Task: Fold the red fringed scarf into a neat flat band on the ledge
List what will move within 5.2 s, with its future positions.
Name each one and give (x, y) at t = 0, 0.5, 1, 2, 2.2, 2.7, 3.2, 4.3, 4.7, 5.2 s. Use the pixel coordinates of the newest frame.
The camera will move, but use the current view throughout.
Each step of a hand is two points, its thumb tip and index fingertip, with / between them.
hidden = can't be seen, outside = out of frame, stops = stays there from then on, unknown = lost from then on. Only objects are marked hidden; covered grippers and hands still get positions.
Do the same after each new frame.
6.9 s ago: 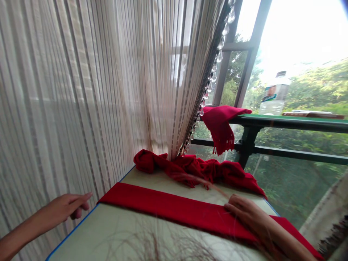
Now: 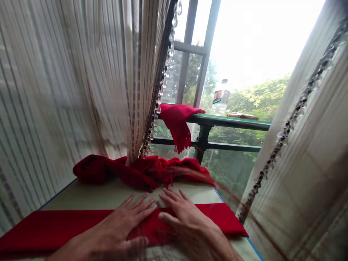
red scarf folded into a band: (152, 226) (154, 224) (143, 221) (132, 224) (128, 222) (130, 222) (129, 222) (135, 226) (137, 227) (136, 229)
right hand: (158, 218)/(158, 195) (158, 198)/(155, 183) (143, 206)/(147, 186) (190, 202)/(188, 192) (189, 201)/(189, 191) (186, 199)/(184, 186) (189, 203)/(186, 192) (159, 194)/(156, 185) (149, 214)/(149, 200) (149, 222)/(148, 202)

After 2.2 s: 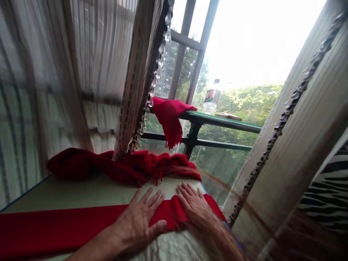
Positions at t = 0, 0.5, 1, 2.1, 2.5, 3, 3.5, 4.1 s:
red scarf folded into a band: (114, 220) (116, 220) (115, 221) (122, 224) (124, 224) (123, 227) (119, 225) (125, 224)
left hand: (168, 225)/(167, 198) (166, 224)/(166, 199) (165, 225)/(165, 199) (146, 209)/(157, 196) (116, 219)/(127, 200) (114, 241)/(130, 204) (116, 244)/(130, 202) (119, 220)/(129, 199)
right hand: (178, 196)/(177, 186) (175, 194)/(173, 182) (177, 198)/(175, 188) (149, 190)/(145, 182) (138, 211)/(138, 197) (137, 219)/(137, 199) unknown

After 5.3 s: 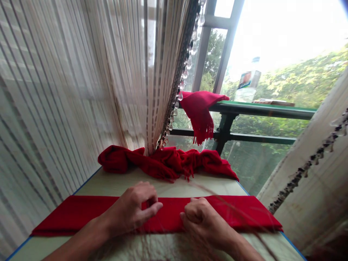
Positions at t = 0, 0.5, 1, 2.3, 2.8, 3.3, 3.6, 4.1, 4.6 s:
left hand: (158, 202)/(152, 209) (149, 200)/(136, 206) (160, 200)/(159, 201) (157, 197)/(156, 178) (154, 195)/(158, 179) (154, 197)/(159, 179) (152, 205)/(158, 181) (151, 204)/(156, 178) (150, 196)/(153, 175)
right hand: (184, 218)/(200, 223) (183, 209)/(199, 218) (181, 210)/(196, 219) (183, 208)/(198, 218) stops

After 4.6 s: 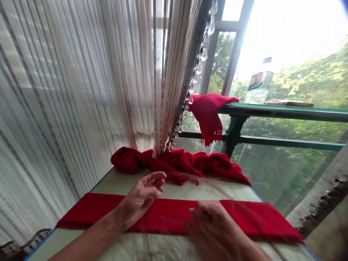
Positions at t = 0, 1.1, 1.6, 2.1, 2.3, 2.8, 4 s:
left hand: (160, 196)/(162, 176) (180, 233)/(182, 200) (173, 204)/(176, 197) (171, 195)/(175, 195) (161, 197)/(164, 198) (160, 206)/(155, 210) (155, 203)/(149, 205)
right hand: (193, 210)/(210, 220) (183, 217)/(182, 197) (185, 214)/(181, 195) (188, 195)/(182, 192) (192, 197)/(185, 197) (185, 196)/(184, 204) (190, 195)/(205, 207)

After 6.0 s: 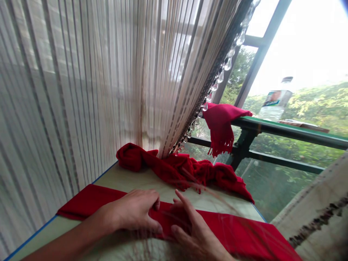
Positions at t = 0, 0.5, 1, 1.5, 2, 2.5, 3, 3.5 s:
left hand: (162, 233)/(158, 213) (161, 234)/(159, 214) (161, 198)/(159, 199) (162, 195)/(158, 196) (174, 196)/(173, 183) (183, 213)/(179, 191) (184, 213)/(180, 193) (181, 223)/(185, 193)
right hand: (177, 231)/(177, 193) (180, 235)/(177, 194) (189, 211)/(181, 198) (192, 208)/(184, 201) (190, 210)/(184, 205) (186, 215)/(183, 213) (188, 216)/(183, 218) (182, 221)/(180, 218)

